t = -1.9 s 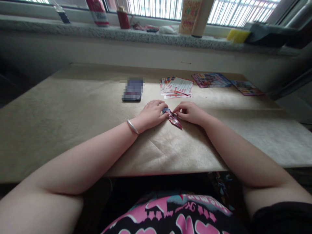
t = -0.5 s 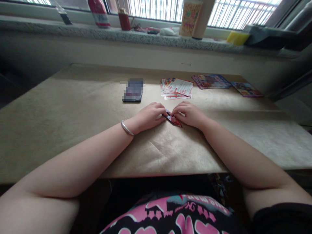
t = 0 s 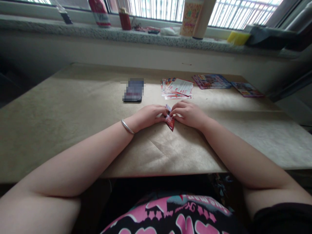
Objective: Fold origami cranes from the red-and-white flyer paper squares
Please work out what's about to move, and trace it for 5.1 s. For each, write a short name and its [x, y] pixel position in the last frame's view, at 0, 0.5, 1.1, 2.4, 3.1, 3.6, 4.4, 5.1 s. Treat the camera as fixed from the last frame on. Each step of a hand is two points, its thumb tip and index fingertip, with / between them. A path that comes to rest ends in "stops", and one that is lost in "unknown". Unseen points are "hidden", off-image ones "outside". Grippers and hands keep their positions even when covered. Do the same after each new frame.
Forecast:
folded flyer-paper origami crane: [170, 118] [169, 118] [169, 114] stops
left hand: [168, 120]/[167, 119] [166, 118]/[167, 118] [167, 121]/[167, 118] [168, 113]/[166, 116] [167, 113]/[164, 114] [169, 113]/[165, 112] [168, 113]/[167, 112] [170, 113]/[168, 111]

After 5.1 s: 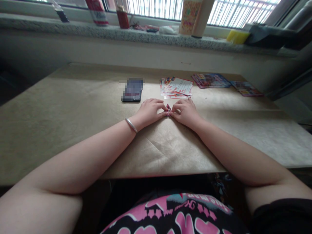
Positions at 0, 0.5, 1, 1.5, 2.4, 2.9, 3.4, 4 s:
left hand: [170, 113]/[167, 111] [165, 114]/[169, 110] [164, 113]/[163, 113] [165, 113]/[164, 113] [165, 112]/[167, 111] [162, 113]/[166, 113] [166, 114]/[166, 115] [165, 114]/[166, 115]

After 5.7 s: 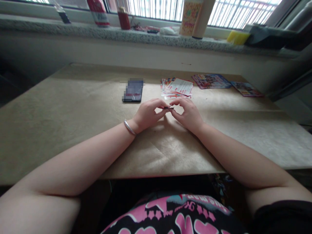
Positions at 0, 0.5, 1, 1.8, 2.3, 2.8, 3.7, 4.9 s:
left hand: [169, 110]/[169, 109] [169, 110]/[169, 110] [168, 113]/[168, 112] [167, 117]/[167, 118] [167, 115]/[167, 110] [169, 115]/[169, 106] [170, 111]/[168, 112] [168, 109]/[168, 111]
right hand: [172, 110]/[170, 107] [172, 110]/[172, 110] [171, 113]/[172, 116] [169, 116]/[171, 117] [169, 117]/[171, 112] [169, 117]/[171, 110] [167, 114]/[171, 116] [171, 113]/[169, 108]

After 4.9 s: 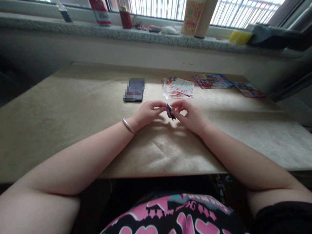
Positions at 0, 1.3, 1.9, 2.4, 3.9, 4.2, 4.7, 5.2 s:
left hand: [170, 109]/[169, 110] [171, 111]/[170, 110] [172, 110]/[169, 110] [174, 111]/[169, 110] [171, 114]/[169, 111] [168, 115]/[167, 113] [174, 113]/[172, 111] [174, 116]/[172, 115]

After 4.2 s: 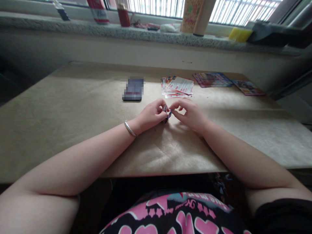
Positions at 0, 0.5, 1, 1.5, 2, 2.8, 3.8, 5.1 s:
left hand: [167, 114]/[167, 112] [173, 112]/[172, 110] [173, 115]/[172, 114] [175, 113]/[171, 112] [174, 112]/[171, 112] [171, 109]/[168, 111] [174, 113]/[170, 114] [173, 112]/[169, 115]

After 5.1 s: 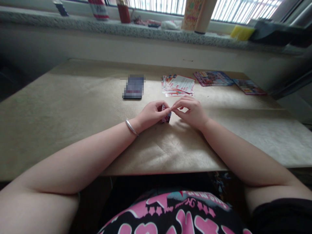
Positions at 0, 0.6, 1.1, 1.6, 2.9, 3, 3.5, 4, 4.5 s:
folded flyer-paper origami crane: [167, 114] [166, 114] [165, 113] [164, 112] [169, 106] stops
left hand: [174, 111]/[169, 114] [172, 110]/[169, 112] [172, 108]/[168, 111] [171, 108]/[168, 110] [173, 108]/[169, 106] [173, 110]/[170, 108] [171, 108]/[172, 107] [172, 110]/[169, 103] [171, 107]/[170, 107]
right hand: [173, 109]/[173, 112] [175, 110]/[174, 111] [171, 110]/[173, 111] [172, 110]/[173, 110] [170, 110]/[175, 112] [170, 109]/[174, 112] [172, 105]/[173, 104] [171, 107]/[171, 107] [172, 105]/[174, 108]

